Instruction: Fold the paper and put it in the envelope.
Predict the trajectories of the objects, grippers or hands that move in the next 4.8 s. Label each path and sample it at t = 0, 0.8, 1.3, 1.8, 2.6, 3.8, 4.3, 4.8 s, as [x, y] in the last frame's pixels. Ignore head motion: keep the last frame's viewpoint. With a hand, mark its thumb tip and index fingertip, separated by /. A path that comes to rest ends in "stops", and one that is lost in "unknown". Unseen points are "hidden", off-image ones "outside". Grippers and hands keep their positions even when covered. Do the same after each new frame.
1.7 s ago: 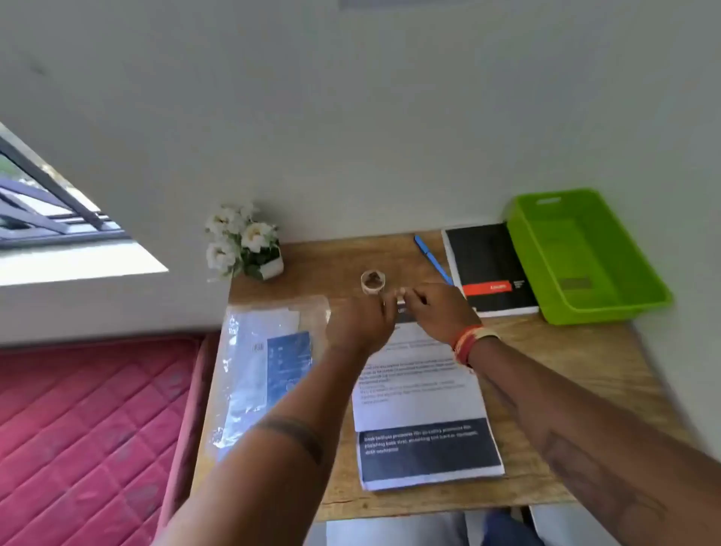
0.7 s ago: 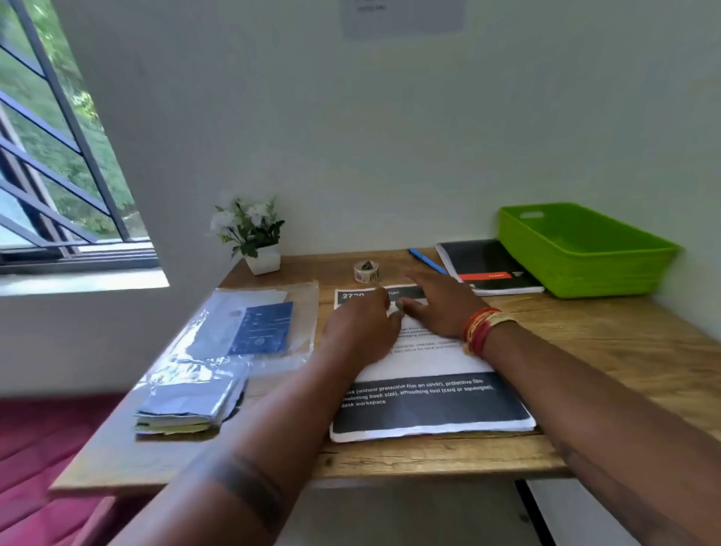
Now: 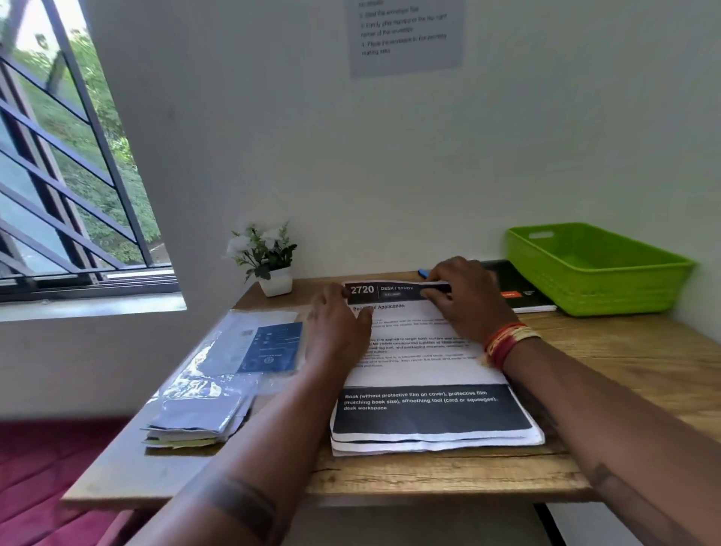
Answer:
printed paper sheet headed 2720: [419, 356] [393, 334] [389, 351] [384, 363] [389, 372] [393, 365] stops
left hand: [367, 308]/[348, 295] [394, 280]/[398, 274] [403, 293]/[410, 270] [427, 329]/[437, 319] [424, 332]/[431, 315] [417, 329]/[419, 309] [417, 328]/[419, 309] [418, 330]/[413, 327]
right hand: [425, 290]/[430, 283] [457, 269]/[453, 290] [435, 330]/[434, 327] [426, 332]/[436, 330] [454, 391]/[442, 353] [438, 321]/[422, 319] [435, 312]/[424, 315] [421, 308]/[425, 309]

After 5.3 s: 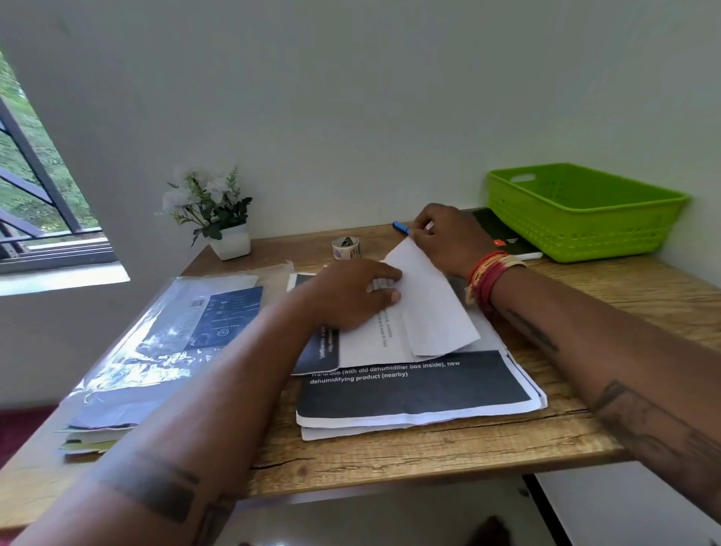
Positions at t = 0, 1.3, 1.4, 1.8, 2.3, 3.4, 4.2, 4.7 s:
printed paper sheet headed 2720: [389, 315] [371, 316] [374, 317] [374, 320] [377, 322] [380, 318] stops
left hand: [397, 289]/[397, 267] [369, 272]/[362, 250] [382, 286]/[378, 271] [387, 282]/[388, 273] [381, 284]/[388, 269] [384, 285]/[388, 273] stops
right hand: [417, 230]/[416, 232] [387, 284]/[386, 275] [387, 281]/[388, 278] [387, 290]/[405, 283] [406, 329]/[427, 314] [387, 272]/[426, 279] [412, 248]/[424, 241] [396, 257]/[416, 221]

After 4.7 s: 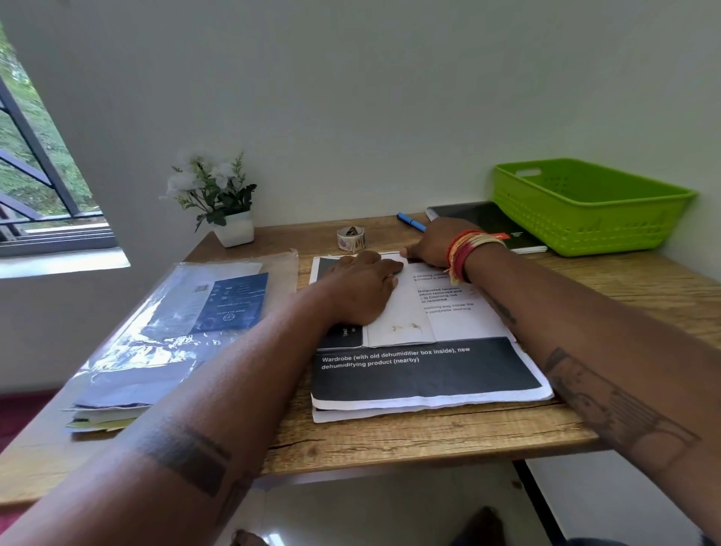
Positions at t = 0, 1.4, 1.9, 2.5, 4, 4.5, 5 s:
printed paper sheet headed 2720: [389, 310] [410, 287] [394, 281] [371, 284] [375, 296] [378, 293] [380, 294]
left hand: [392, 277]/[397, 262] [399, 277]/[394, 260] [393, 284]/[378, 219] [341, 262]/[363, 251] [367, 280]/[380, 255] stops
right hand: [402, 248]/[422, 212] [410, 242]/[419, 228] [390, 241]/[387, 240] [382, 265]/[377, 261] [396, 322]/[409, 303] [401, 256]/[387, 261] [398, 255]/[381, 260]

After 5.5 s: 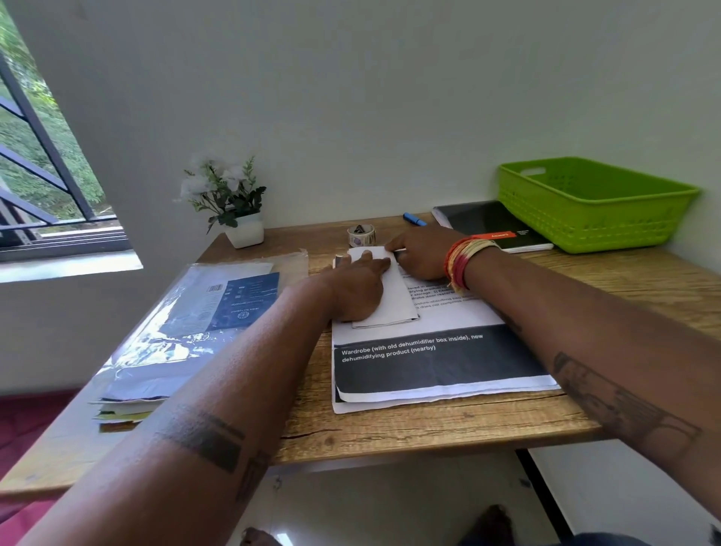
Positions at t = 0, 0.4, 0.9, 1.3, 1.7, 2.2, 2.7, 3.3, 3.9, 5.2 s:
white envelope: [169, 355] [169, 355] [169, 355] [169, 355] [169, 355] [169, 355] [169, 355] [183, 335] [223, 160] [285, 306]
clear plastic sleeve with blue card: [220, 307] [220, 307] [220, 307] [220, 307] [220, 307] [220, 307] [220, 307] [160, 291] [204, 301] [204, 301]
left hand: [373, 279]/[386, 256] [376, 280]/[383, 254] [377, 279]/[383, 254] [372, 278]/[382, 253] [375, 273]/[384, 251] [326, 256]/[345, 257] [71, 388]/[117, 360] [66, 329]/[32, 279] [189, 146]/[212, 122] [387, 287]/[373, 263]
right hand: [402, 251]/[386, 247] [391, 257]/[399, 258] [401, 287]/[396, 251] [409, 304]/[392, 255] [408, 307]/[382, 253] [354, 289]/[351, 261] [113, 444]/[136, 395] [102, 294]/[131, 290] [257, 125]/[245, 122] [391, 247]/[396, 256]

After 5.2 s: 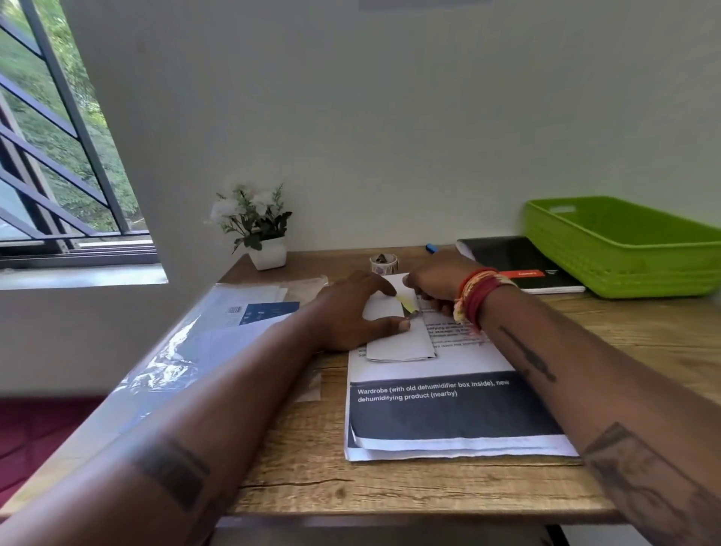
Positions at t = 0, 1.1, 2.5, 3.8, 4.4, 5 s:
printed paper sheet headed 2720: [400, 321] [402, 313] [444, 246] [420, 258] [411, 272] [411, 272]
white envelope: [302, 332] [308, 331] [299, 330] [294, 331] [289, 314] [289, 311]
left hand: [408, 323]/[394, 296] [413, 329]/[399, 295] [409, 324]/[392, 289] [404, 319]/[391, 286] [403, 315]/[395, 269] [403, 315]/[398, 267]
right hand: [414, 281]/[418, 290] [430, 263]/[430, 273] [446, 259]/[429, 252] [398, 285]/[412, 273] [410, 282]/[413, 255] [404, 267]/[403, 269]

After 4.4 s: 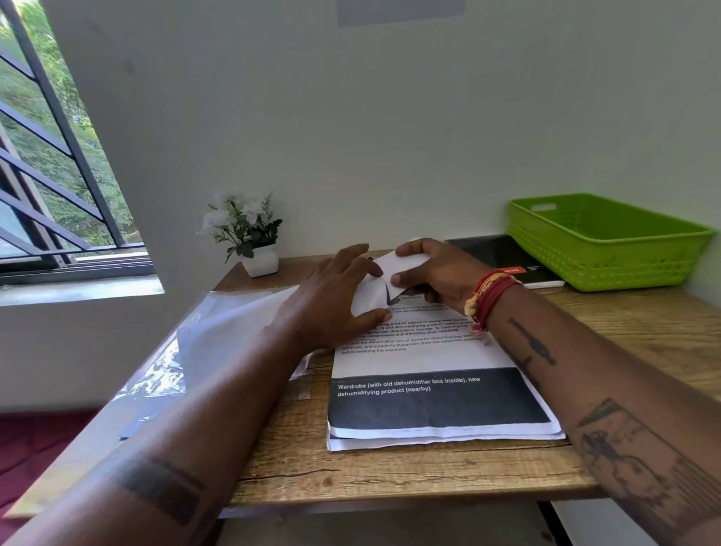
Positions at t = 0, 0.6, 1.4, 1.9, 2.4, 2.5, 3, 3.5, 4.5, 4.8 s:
white envelope: [282, 319] [281, 315] [286, 310] [289, 307] [286, 308] [288, 307] [304, 325] stops
left hand: [388, 315]/[380, 272] [388, 315]/[382, 269] [393, 305]/[386, 260] [395, 304]/[389, 261] [397, 301]/[391, 260] [399, 302]/[395, 259] [383, 304]/[382, 293] [381, 312]/[396, 305] [368, 307]/[392, 293] [400, 296]/[389, 292]
right hand: [395, 283]/[398, 257] [389, 269]/[388, 271] [392, 257]/[393, 264] [392, 270]/[395, 274] [394, 279]/[379, 279] [396, 281]/[380, 282] [399, 297]/[402, 298] [400, 290]/[411, 302] [396, 306]/[413, 299] [400, 314]/[420, 310]

